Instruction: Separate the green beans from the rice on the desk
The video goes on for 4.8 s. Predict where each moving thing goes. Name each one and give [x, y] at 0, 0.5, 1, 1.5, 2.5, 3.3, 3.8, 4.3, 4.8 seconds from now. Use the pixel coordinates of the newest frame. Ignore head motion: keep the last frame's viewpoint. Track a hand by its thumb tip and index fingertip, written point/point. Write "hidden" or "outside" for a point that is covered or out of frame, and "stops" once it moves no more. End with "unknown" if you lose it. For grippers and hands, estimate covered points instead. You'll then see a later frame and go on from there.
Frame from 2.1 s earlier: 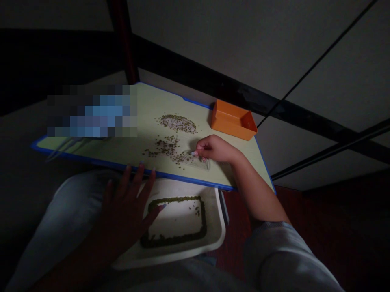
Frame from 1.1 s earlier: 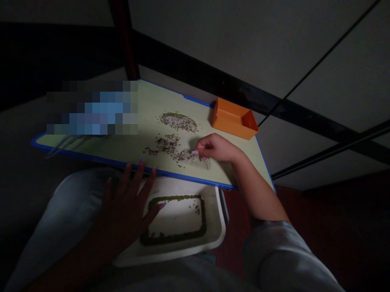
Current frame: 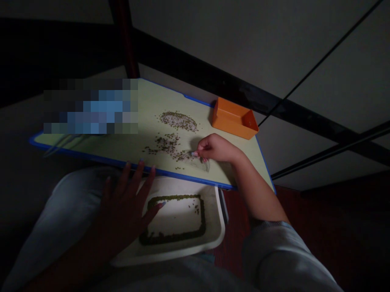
clear plastic protractor: [196, 160] [196, 158] [195, 157] [196, 157] [192, 157] [188, 162] [186, 168] [200, 149] [204, 148]
right hand: [195, 155]/[200, 159] [195, 154]/[201, 158] [193, 153]/[200, 157] [194, 153]/[200, 157] [190, 153]/[198, 157] [186, 156]/[192, 159] [186, 160]/[192, 165] [202, 143]/[207, 149] [204, 142]/[208, 147]

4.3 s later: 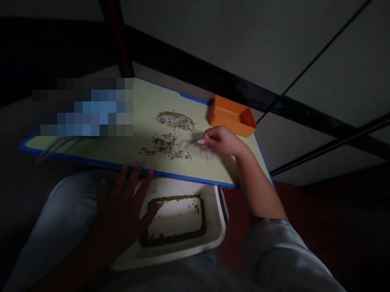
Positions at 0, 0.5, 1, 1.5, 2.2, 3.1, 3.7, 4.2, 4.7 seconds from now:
clear plastic protractor: [198, 148] [202, 148] [206, 156] [207, 157] [208, 159] [205, 162] [207, 159] [205, 160] [203, 160]
right hand: [199, 142]/[205, 148] [202, 141]/[206, 147] [205, 153]/[212, 155] [206, 154]/[213, 156] [207, 157]/[214, 158] [205, 158]/[213, 162] [208, 155]/[215, 159] [205, 156]/[212, 160] [203, 155]/[211, 160]

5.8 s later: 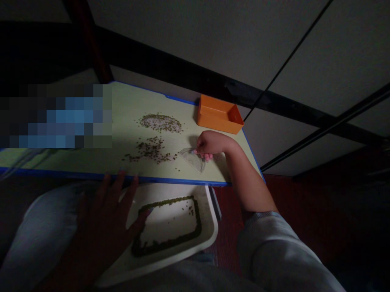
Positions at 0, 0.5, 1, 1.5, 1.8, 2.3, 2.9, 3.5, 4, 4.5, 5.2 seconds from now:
clear plastic protractor: [192, 158] [190, 152] [204, 145] [186, 145] [183, 150] [188, 160] [193, 159] [194, 160] [198, 162] [196, 162] [192, 163]
right hand: [194, 154]/[203, 158] [193, 147]/[201, 154] [204, 136]/[211, 145] [187, 138]/[191, 141] [182, 144]/[189, 147] [184, 153]/[191, 157] [191, 153]/[198, 157] [191, 154]/[200, 156] [195, 157]/[203, 158] [192, 156]/[201, 158] [188, 157]/[197, 160]

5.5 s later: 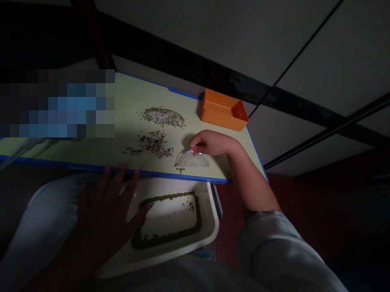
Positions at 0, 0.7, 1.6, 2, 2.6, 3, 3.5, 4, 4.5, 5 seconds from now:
right hand: [189, 153]/[198, 156] [190, 156]/[199, 157] [191, 160]/[198, 163] [192, 157]/[200, 161] [197, 159]/[202, 163] [195, 159]/[201, 162] [193, 155]/[202, 158] [191, 157]/[200, 160] [190, 158]/[198, 162] [193, 155]/[201, 159]

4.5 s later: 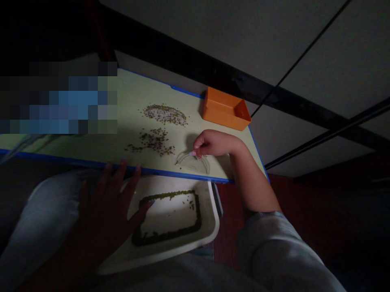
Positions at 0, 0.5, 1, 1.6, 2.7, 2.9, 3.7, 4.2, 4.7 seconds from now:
left hand: [145, 197]/[138, 170] [145, 197]/[139, 169] [144, 196]/[138, 170] [146, 197]/[140, 169] [151, 201]/[138, 169] [152, 201]/[139, 169] [149, 200]/[139, 169] stops
right hand: [191, 156]/[200, 160] [194, 154]/[202, 158] [198, 152]/[205, 156] [196, 151]/[203, 155] [192, 150]/[199, 155] [193, 151]/[200, 155] [192, 157]/[200, 159] stops

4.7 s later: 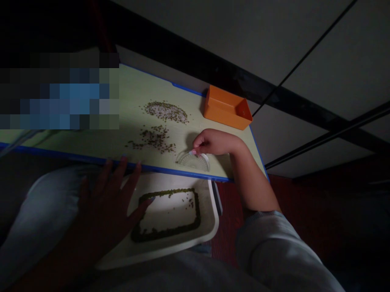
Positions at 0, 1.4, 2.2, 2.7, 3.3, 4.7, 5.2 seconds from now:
right hand: [192, 155]/[200, 158] [192, 150]/[201, 155] [189, 153]/[199, 156] [188, 155]/[199, 157] [193, 146]/[201, 152] [192, 147]/[199, 153] [188, 149]/[198, 154]

